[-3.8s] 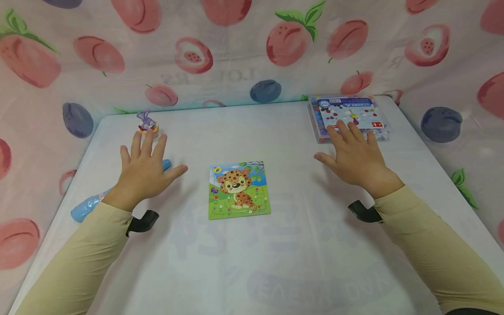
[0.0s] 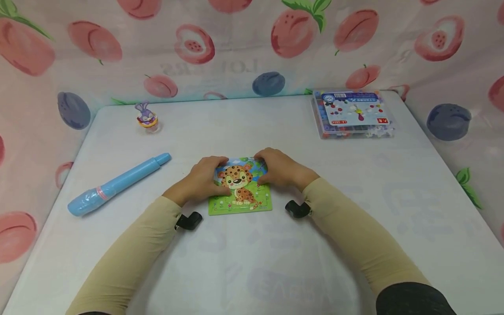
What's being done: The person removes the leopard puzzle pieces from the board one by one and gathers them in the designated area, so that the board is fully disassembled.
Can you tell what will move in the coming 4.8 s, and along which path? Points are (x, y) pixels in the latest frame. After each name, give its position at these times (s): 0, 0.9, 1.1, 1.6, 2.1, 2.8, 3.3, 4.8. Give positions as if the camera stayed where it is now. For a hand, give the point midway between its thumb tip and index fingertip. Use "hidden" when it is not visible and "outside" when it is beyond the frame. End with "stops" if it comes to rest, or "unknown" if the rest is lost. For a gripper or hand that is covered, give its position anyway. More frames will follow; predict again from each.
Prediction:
blue-green corner puzzle piece with leaves: (256, 169) (255, 168) (256, 167) (256, 167) (258, 166) (280, 162) (310, 161) (342, 166)
right hand: (257, 169) (258, 166) (257, 166) (257, 166) (256, 166) (284, 159) (315, 158) (348, 164)

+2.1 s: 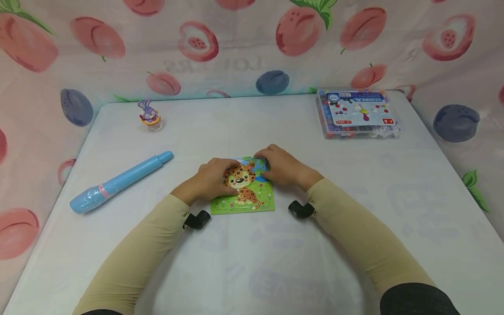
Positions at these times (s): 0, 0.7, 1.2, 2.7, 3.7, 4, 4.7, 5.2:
blue-green corner puzzle piece with leaves: (261, 165) (283, 162) (314, 161) (346, 167) stops
right hand: (259, 166) (287, 159) (319, 159) (352, 165) (353, 164) (353, 165) (346, 158) (310, 157)

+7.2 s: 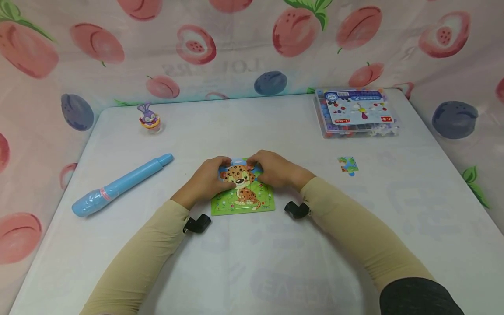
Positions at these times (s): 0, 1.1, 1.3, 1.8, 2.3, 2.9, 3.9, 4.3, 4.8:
puzzle piece with spotted leopard forehead: (241, 168) (241, 168) (241, 168) (241, 168) (243, 167) (256, 167) (292, 164) (307, 164) (320, 164)
right hand: (254, 171) (248, 167) (247, 166) (245, 164) (247, 165) (261, 166) (298, 163) (314, 162) (327, 163)

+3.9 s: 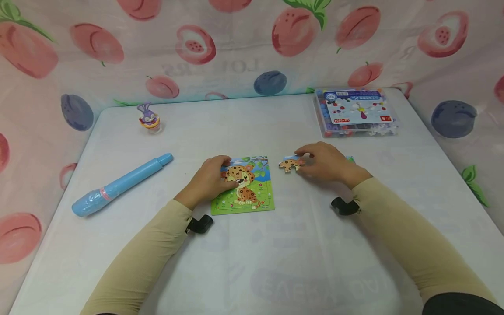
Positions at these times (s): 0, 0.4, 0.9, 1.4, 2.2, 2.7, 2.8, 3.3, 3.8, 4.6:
puzzle piece with spotted leopard forehead: (291, 164) (307, 163) (320, 163) (323, 164) stops
left hand: (237, 171) (237, 171) (236, 171) (236, 171) (236, 171) (236, 172) (236, 172) (229, 172) (225, 171) (224, 169)
right hand: (298, 162) (314, 162) (326, 163) (329, 164) (329, 165) (329, 163) (329, 161) (311, 160) (276, 163) (241, 174)

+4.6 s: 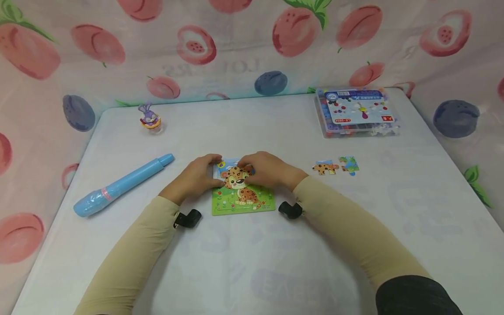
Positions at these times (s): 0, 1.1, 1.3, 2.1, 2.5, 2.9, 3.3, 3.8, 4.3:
corner puzzle piece with yellow sun and leopard ear: (224, 171) (224, 171) (224, 170) (224, 170) (226, 169) (236, 167) (253, 165) (280, 162) (298, 165)
right hand: (242, 174) (234, 177) (234, 175) (232, 171) (235, 170) (244, 167) (261, 165) (288, 161) (306, 165)

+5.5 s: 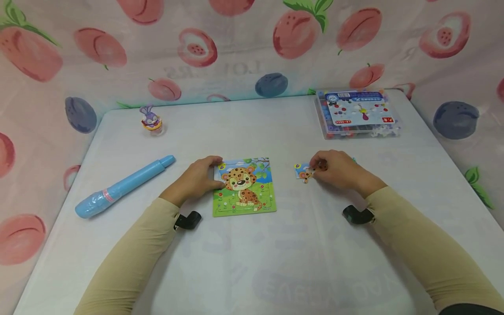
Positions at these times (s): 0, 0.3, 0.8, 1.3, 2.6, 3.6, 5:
blue and green edge puzzle piece: (261, 183) (261, 183) (261, 183) (261, 183) (261, 183) (262, 181) (308, 171)
right hand: (314, 170) (314, 167) (299, 169) (280, 175) (264, 184) (263, 182) (314, 169)

